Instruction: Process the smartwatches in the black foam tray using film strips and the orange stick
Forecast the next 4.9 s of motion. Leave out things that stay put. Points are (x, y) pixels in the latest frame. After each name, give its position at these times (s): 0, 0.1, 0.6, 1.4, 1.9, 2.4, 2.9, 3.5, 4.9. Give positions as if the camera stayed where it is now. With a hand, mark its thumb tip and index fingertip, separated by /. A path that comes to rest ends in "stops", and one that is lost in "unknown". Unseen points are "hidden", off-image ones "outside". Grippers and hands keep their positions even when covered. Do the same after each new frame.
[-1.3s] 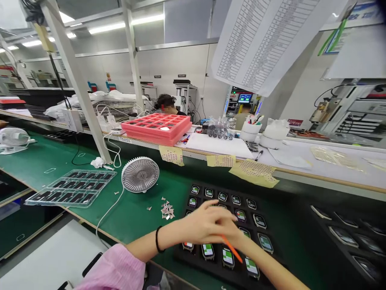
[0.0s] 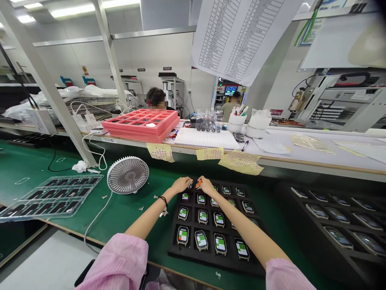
orange stick: (198, 184) (199, 184) (209, 188) (236, 192) (244, 195) stops
square silver smartwatch: (190, 184) (190, 185) (190, 182) (211, 178) (215, 183) (216, 182) (217, 182) (216, 179) (214, 184)
square silver smartwatch: (200, 186) (199, 186) (207, 182) (224, 181) (228, 182) stops
left hand: (191, 180)/(192, 184) (192, 180)/(193, 181) (190, 177)/(193, 177) (215, 179)/(214, 173) (218, 178)/(219, 176) (218, 178)/(220, 175) (219, 178)/(221, 175) (220, 183)/(220, 170) (217, 175)/(219, 176)
right hand: (200, 182)/(198, 182) (200, 181)/(198, 180) (208, 178)/(208, 178) (223, 184)/(223, 178) (228, 181)/(227, 181) (227, 184)/(225, 179) (227, 183)/(226, 181) (229, 182)/(227, 179) (227, 182)/(226, 182)

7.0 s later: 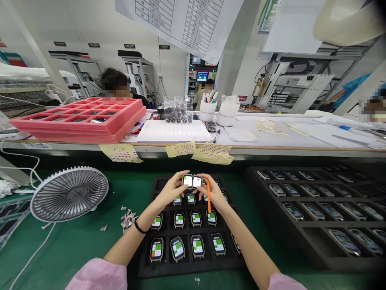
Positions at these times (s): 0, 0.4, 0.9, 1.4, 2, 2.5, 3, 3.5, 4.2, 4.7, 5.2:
orange stick: (209, 196) (214, 195) (210, 196) (215, 192) (209, 194) (216, 192) (210, 194) (209, 191) (215, 188) (216, 191) (216, 191)
left hand: (190, 184)/(190, 172) (188, 180)/(189, 178) (192, 188)/(190, 175) (189, 180)/(189, 180) (191, 187)/(191, 174) (191, 185)/(191, 173) (187, 178)/(190, 174) (187, 181)/(189, 169) (186, 178)/(190, 171) (190, 179)/(190, 178) (192, 186)/(192, 175)
right hand: (197, 186)/(197, 177) (200, 181)/(200, 180) (196, 188)/(199, 178) (201, 179)/(202, 181) (198, 186)/(198, 176) (203, 179)/(203, 180) (197, 187)/(198, 177) (199, 184)/(198, 173) (203, 179)/(200, 175) stops

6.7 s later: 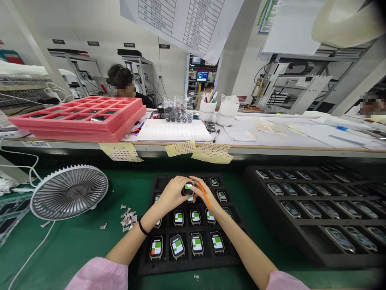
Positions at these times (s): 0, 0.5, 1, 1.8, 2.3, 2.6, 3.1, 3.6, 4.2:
orange stick: (205, 196) (217, 195) (215, 196) (209, 200) (210, 200) (210, 201) (210, 201) (208, 200) (196, 205)
square silver smartwatch: (189, 188) (191, 191) (191, 191) (176, 202) (178, 204) (178, 205) (178, 205) (177, 205) (176, 203)
square silver smartwatch: hidden (196, 191) (196, 191) (181, 200) (183, 202) (183, 203) (184, 203) (183, 203) (181, 199)
left hand: (188, 194)/(194, 184) (191, 195)/(199, 182) (190, 196)/(198, 184) (182, 207)/(181, 193) (182, 209)/(183, 194) (182, 209)/(183, 195) (181, 209)/(183, 195) (181, 209)/(183, 196) (184, 207)/(181, 192)
right hand: (192, 187)/(190, 178) (197, 189)/(191, 184) (194, 193)/(191, 182) (190, 192)/(190, 202) (191, 191)/(190, 202) (191, 191)/(190, 204) (190, 192)/(189, 205) (189, 192)/(188, 205) (179, 204)/(189, 199)

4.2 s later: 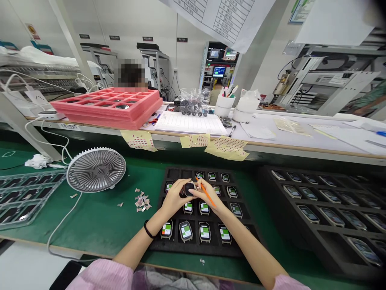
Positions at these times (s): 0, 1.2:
square silver smartwatch: (187, 190) (181, 181)
left hand: (194, 195)/(193, 181) (188, 188)/(182, 175)
right hand: (191, 191)/(200, 189) (197, 183)/(205, 186)

